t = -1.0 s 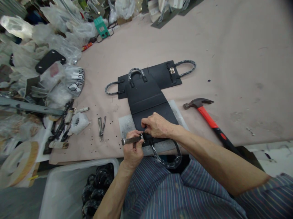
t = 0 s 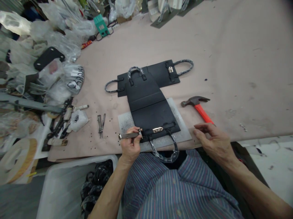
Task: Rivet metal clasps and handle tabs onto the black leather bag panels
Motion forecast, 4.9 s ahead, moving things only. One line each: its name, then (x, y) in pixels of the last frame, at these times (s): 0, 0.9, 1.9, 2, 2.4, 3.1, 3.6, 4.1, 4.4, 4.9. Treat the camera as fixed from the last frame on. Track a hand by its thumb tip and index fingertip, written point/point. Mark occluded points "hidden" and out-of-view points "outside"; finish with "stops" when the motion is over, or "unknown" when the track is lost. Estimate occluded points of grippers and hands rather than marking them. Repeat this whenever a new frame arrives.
claw hammer with red and black handle: (209, 122) (211, 135) (224, 110) hidden (204, 119) (207, 118) stops
steel punch with pronged guide tip: (129, 136) (140, 130) (140, 130) (141, 129) (140, 131) (129, 135) (122, 135) (148, 129) (148, 125) (149, 125)
left hand: (139, 135)/(138, 133) (143, 134)/(144, 132) (142, 135)/(144, 132) (142, 135)/(144, 133) (142, 135)/(143, 131) (138, 134)/(139, 132) (132, 135)/(132, 133) (158, 128)/(157, 125) (158, 126)/(158, 124) (158, 125)/(159, 124)
right hand: (195, 130)/(194, 128) (201, 127)/(204, 129) (200, 145)/(196, 148) (211, 151)/(194, 150) (199, 117)/(203, 128) (160, 131)/(154, 122) (161, 131)/(155, 122) (176, 125)/(173, 123) (176, 125)/(173, 123) (175, 126)/(171, 125)

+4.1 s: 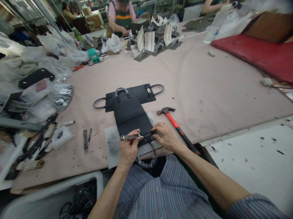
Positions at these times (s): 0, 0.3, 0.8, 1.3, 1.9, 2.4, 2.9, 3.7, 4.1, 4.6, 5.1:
steel punch with pronged guide tip: (131, 137) (131, 134) (132, 134) (132, 135) (131, 133) (132, 134) (131, 134) (131, 130) (139, 128) (141, 127) (146, 130)
left hand: (139, 137)/(138, 134) (139, 135)/(140, 133) (139, 134)/(140, 133) (139, 135)/(140, 134) (139, 134)/(140, 133) (139, 134)/(140, 133) (139, 135)/(140, 133) (141, 131)/(141, 129) (147, 130)/(146, 129) (148, 130)/(148, 129) (151, 132)/(151, 130)
right hand: (154, 134)/(152, 132) (154, 133)/(152, 132) (153, 134)/(151, 133) (158, 140)/(150, 138) (155, 137)/(151, 138) (156, 134)/(151, 135) (149, 129)/(151, 130) (157, 132)/(154, 128) (159, 137)/(157, 128) stops

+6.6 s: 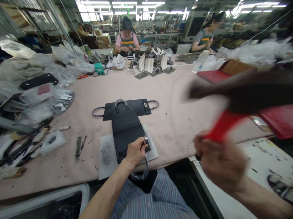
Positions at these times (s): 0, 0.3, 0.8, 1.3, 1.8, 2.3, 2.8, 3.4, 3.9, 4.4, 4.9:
claw hammer with red and black handle: (217, 135) (184, 146) (170, 141) stops
steel punch with pronged guide tip: (146, 141) (145, 141) (145, 142) (102, 132) (86, 146) stops
flat steel punch with white tape: (78, 147) (78, 147) (78, 147) (78, 147) (78, 147) (78, 147) (78, 147) (78, 147) (78, 147) (96, 146) (117, 144)
left hand: (145, 145)/(146, 144) (145, 145)/(146, 144) (145, 145)/(147, 143) (110, 134)/(109, 138) (124, 153)/(122, 152) (121, 157)/(128, 156) (118, 159)/(126, 159) (106, 157)/(109, 152) (80, 151)/(75, 154) unknown
right hand: (189, 144)/(191, 153) (177, 144)/(181, 152) (149, 147)/(145, 137) (149, 149)/(143, 139) (139, 149)/(140, 149) (143, 148)/(140, 150) (148, 151)/(143, 154) (147, 151)/(141, 143) stops

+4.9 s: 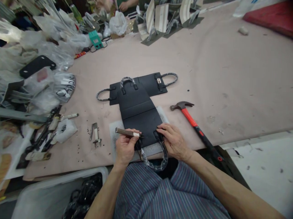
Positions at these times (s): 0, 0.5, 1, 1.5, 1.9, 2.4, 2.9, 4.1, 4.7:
claw hammer with red and black handle: (195, 126) (195, 126) (195, 126) (195, 126) (200, 135) (217, 140) (233, 132) (193, 130) (193, 130)
flat steel punch with white tape: (128, 133) (131, 139) (137, 138) (141, 133) (143, 130) (144, 131) (144, 130) (138, 138) (133, 138)
left hand: (138, 135)/(135, 133) (140, 139)/(138, 136) (143, 138)/(143, 136) (145, 138)/(147, 135) (145, 139)/(147, 137) (145, 139)/(147, 137) (145, 138)/(147, 137) (144, 139)/(144, 136) (143, 139)/(143, 137)
right hand: (165, 137)/(156, 131) (165, 138)/(156, 131) (165, 137)/(156, 131) (179, 129)/(177, 120) (188, 128)/(192, 129) (192, 144)/(203, 152) (201, 141)/(209, 150) (162, 134)/(156, 129) (157, 139)/(156, 130)

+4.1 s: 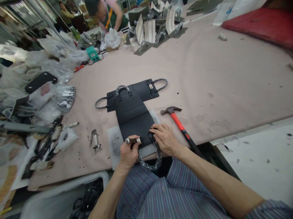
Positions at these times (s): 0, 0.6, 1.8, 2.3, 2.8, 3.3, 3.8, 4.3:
claw hammer with red and black handle: (183, 130) (183, 130) (183, 130) (183, 130) (184, 131) (189, 137) (190, 143) (191, 123)
flat steel punch with white tape: (133, 141) (129, 141) (131, 141) (137, 139) (140, 135) (141, 133) stops
right hand: (155, 135)/(149, 132) (151, 140)/(149, 132) (151, 141)/(149, 132) (151, 141)/(149, 132) (181, 132)/(182, 130) (174, 137)/(182, 143) (171, 145)/(182, 150) (181, 125)/(188, 134)

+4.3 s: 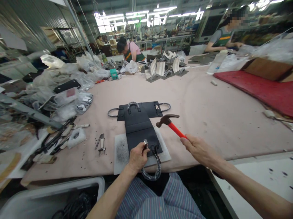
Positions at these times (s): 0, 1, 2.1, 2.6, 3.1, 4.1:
claw hammer with red and black handle: (189, 141) (184, 147) stops
flat steel punch with white tape: (146, 144) (102, 139) (111, 146) stops
thin steel rod punch: (98, 142) (98, 142) (98, 142) (98, 136) (138, 143) (139, 145)
left hand: (147, 150)/(148, 148) (109, 141)/(109, 144) (100, 145)/(96, 146) (104, 139)/(102, 139) (142, 144)/(142, 145) (142, 144)/(143, 146)
right hand: (182, 140)/(186, 149) (153, 152)/(150, 144) stops

